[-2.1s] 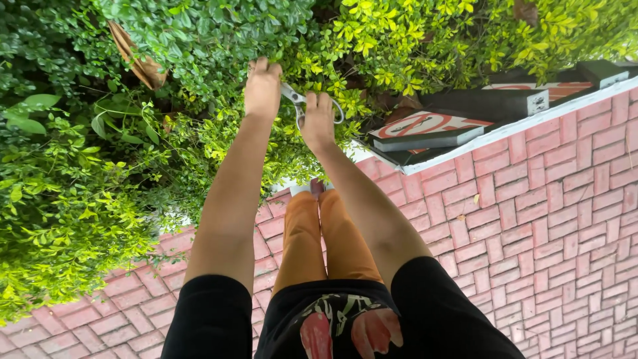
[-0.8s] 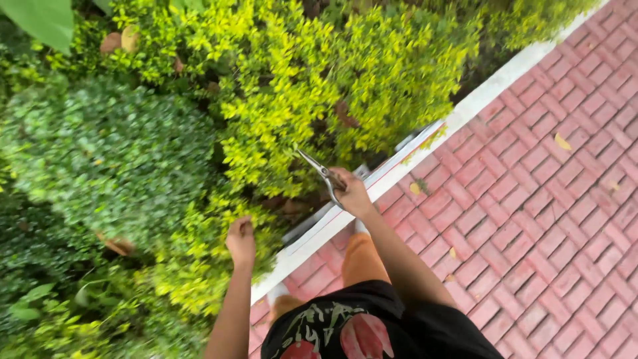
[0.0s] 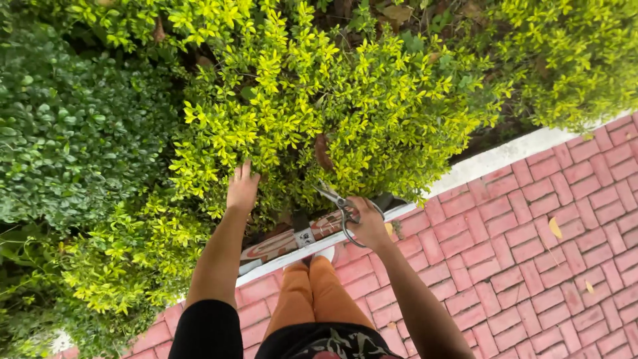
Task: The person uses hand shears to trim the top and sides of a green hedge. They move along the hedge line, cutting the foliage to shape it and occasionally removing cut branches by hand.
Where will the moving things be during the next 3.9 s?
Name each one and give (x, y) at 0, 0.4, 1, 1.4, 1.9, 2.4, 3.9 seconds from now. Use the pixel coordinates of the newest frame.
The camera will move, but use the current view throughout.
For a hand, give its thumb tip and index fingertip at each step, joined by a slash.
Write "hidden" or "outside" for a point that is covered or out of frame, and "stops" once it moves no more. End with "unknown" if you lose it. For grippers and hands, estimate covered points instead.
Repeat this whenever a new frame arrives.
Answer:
silver metal shears: (346, 206) (344, 203) (350, 192) (359, 188) (347, 162) (375, 190) (291, 136)
dry brown leaf: (322, 152) (322, 152) (322, 152) (312, 162) hidden hidden hidden
left hand: (252, 182)/(254, 176) (257, 188)/(260, 188) (313, 150)/(301, 140) (308, 160)/(307, 157) (260, 212)/(262, 193) (300, 127)/(302, 121) (262, 130)/(264, 124)
right hand: (347, 221)/(348, 197) (348, 219)/(349, 196) (356, 210)/(358, 190) (363, 204)/(364, 181) (351, 182)/(350, 157) (378, 208)/(381, 184) (300, 147)/(294, 132)

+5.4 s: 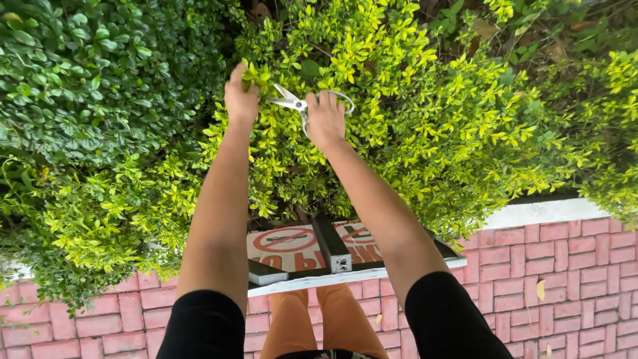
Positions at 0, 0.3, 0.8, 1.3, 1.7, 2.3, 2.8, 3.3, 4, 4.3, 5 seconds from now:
silver metal shears: (305, 105) (299, 99) (364, 152) (355, 153) (345, 143) (346, 114) (353, 80) (351, 84) (281, 64) (264, 58) (313, 124)
left hand: (254, 87)/(236, 62) (264, 87)/(263, 82) (315, 158)/(305, 155) (303, 148)/(299, 147) (295, 132)/(292, 131) (313, 99)/(309, 95) (307, 90)/(305, 86) (322, 64)/(322, 61) (226, 152)/(225, 149) (227, 160)/(225, 157) (247, 131)/(240, 129)
right hand: (312, 122)/(310, 100) (312, 107)/(307, 95) (371, 158)/(362, 144) (362, 156)/(357, 146) (353, 147)/(349, 138) (355, 122)/(355, 109) (345, 101)/(359, 77) (361, 99)/(358, 82) (289, 74)/(289, 60) (268, 79)/(266, 51) (322, 139)/(315, 115)

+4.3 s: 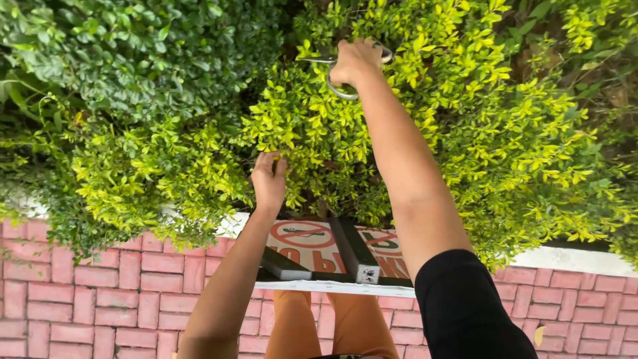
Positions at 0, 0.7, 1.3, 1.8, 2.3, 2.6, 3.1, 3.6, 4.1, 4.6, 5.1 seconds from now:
silver metal shears: (341, 62) (375, 140) (371, 153) (378, 158) (394, 166) (385, 168) (355, 150) (413, 171) (456, 198) (401, 199) (419, 217)
left hand: (283, 158)/(280, 154) (303, 131)/(296, 127) (303, 139)/(302, 131) (314, 152)/(319, 145) (339, 202)/(342, 199) (304, 189)/(317, 172) (317, 188)/(325, 182) (241, 93)/(245, 99) (264, 216)/(267, 217) (292, 200)/(299, 170) (345, 211)/(364, 195)
right hand: (340, 83)/(344, 55) (379, 156)/(380, 131) (377, 162)/(375, 143) (386, 172)/(385, 152) (397, 183)/(401, 160) (388, 186)/(392, 163) (359, 167)/(360, 144) (405, 187)/(422, 167) (444, 214)/(467, 198) (398, 217)/(408, 193) (413, 234)/(427, 211)

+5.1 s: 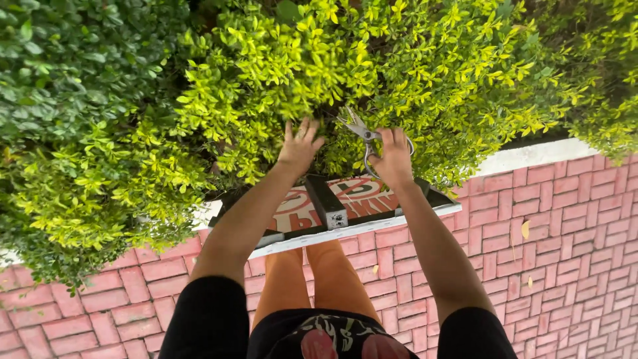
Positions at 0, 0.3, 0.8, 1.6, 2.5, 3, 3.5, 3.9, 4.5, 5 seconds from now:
silver metal shears: (373, 138) (370, 143) (363, 141) (324, 112) (232, 76) (274, 97) (277, 110) (259, 120) (254, 90) (283, 111)
left hand: (304, 154)/(318, 134) (284, 169)/(288, 161) (278, 162)/(278, 143) (232, 164)/(224, 157) (187, 78)/(184, 76) (211, 103)/(209, 103) (212, 121)/(207, 121) (230, 137)/(223, 135) (188, 99)/(179, 68) (208, 123)/(195, 104)
right hand: (372, 156)/(378, 130) (371, 162)/(377, 135) (366, 162)/(369, 135) (329, 110)/(322, 100) (239, 81)/(232, 70) (281, 105)/(276, 91) (288, 113)/(280, 101) (268, 119)/(259, 112) (265, 93)/(261, 83) (289, 120)/(288, 105)

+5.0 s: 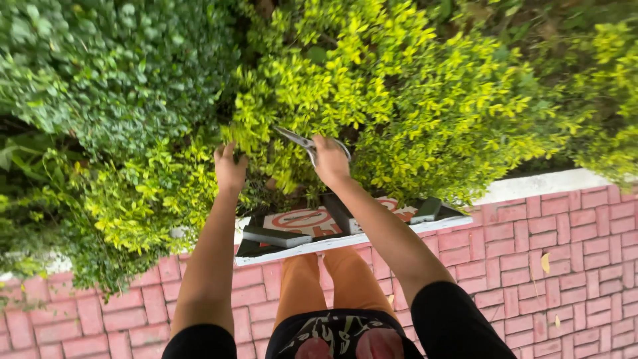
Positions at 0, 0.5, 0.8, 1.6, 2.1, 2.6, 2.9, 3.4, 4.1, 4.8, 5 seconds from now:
silver metal shears: (311, 147) (475, 194) (503, 202) (431, 187) (414, 181) (421, 176) (393, 175) (423, 191) (422, 193) (454, 192) (500, 191)
left hand: (244, 158)/(234, 143) (306, 190)/(307, 183) (342, 193)/(344, 186) (381, 190)/(388, 170) (381, 176)/(383, 172) (362, 176)/(362, 172) (361, 175)/(360, 175) (380, 200)/(374, 207) (371, 199)/(370, 196) (373, 195)/(374, 199) (380, 189)/(378, 182)
right hand: (316, 154)/(315, 141) (475, 205)/(486, 188) (494, 216)/(516, 201) (435, 199)/(431, 183) (424, 188)/(415, 176) (428, 184)/(418, 172) (401, 175)/(393, 169) (430, 194)/(419, 186) (429, 198)/(419, 188) (461, 196)/(453, 187) (501, 202)/(503, 188)

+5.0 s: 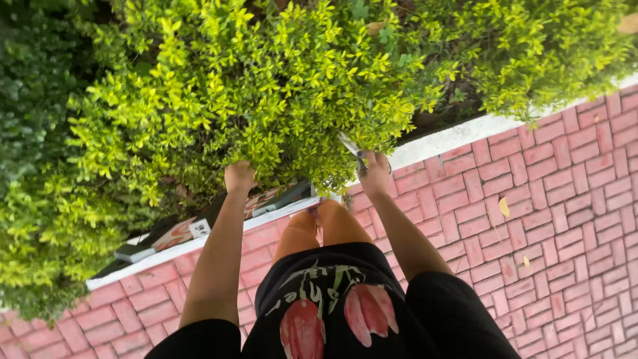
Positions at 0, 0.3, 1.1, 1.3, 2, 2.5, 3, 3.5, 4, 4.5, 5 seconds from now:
silver metal shears: (361, 156) (354, 152) (321, 123) (332, 117) (334, 122) (321, 98) (291, 70) (413, 139) (394, 155) (385, 179) (355, 187)
left hand: (252, 170)/(250, 163) (278, 143)/(273, 137) (281, 112)/(279, 113) (284, 98)/(283, 96) (291, 83)/(292, 80) (264, 74)/(252, 53) (259, 56)/(257, 53) (283, 123)/(283, 105) (374, 146)/(382, 141) (329, 168)/(333, 159) (329, 187)/(330, 180)
right hand: (364, 167)/(362, 152) (356, 164)/(359, 145) (328, 129)/(321, 118) (331, 133)/(335, 112) (334, 130)/(335, 118) (327, 107)/(324, 91) (302, 77)/(293, 63) (410, 152)/(417, 134) (396, 162)/(397, 148) (389, 186)/(384, 173) (362, 192)/(356, 183)

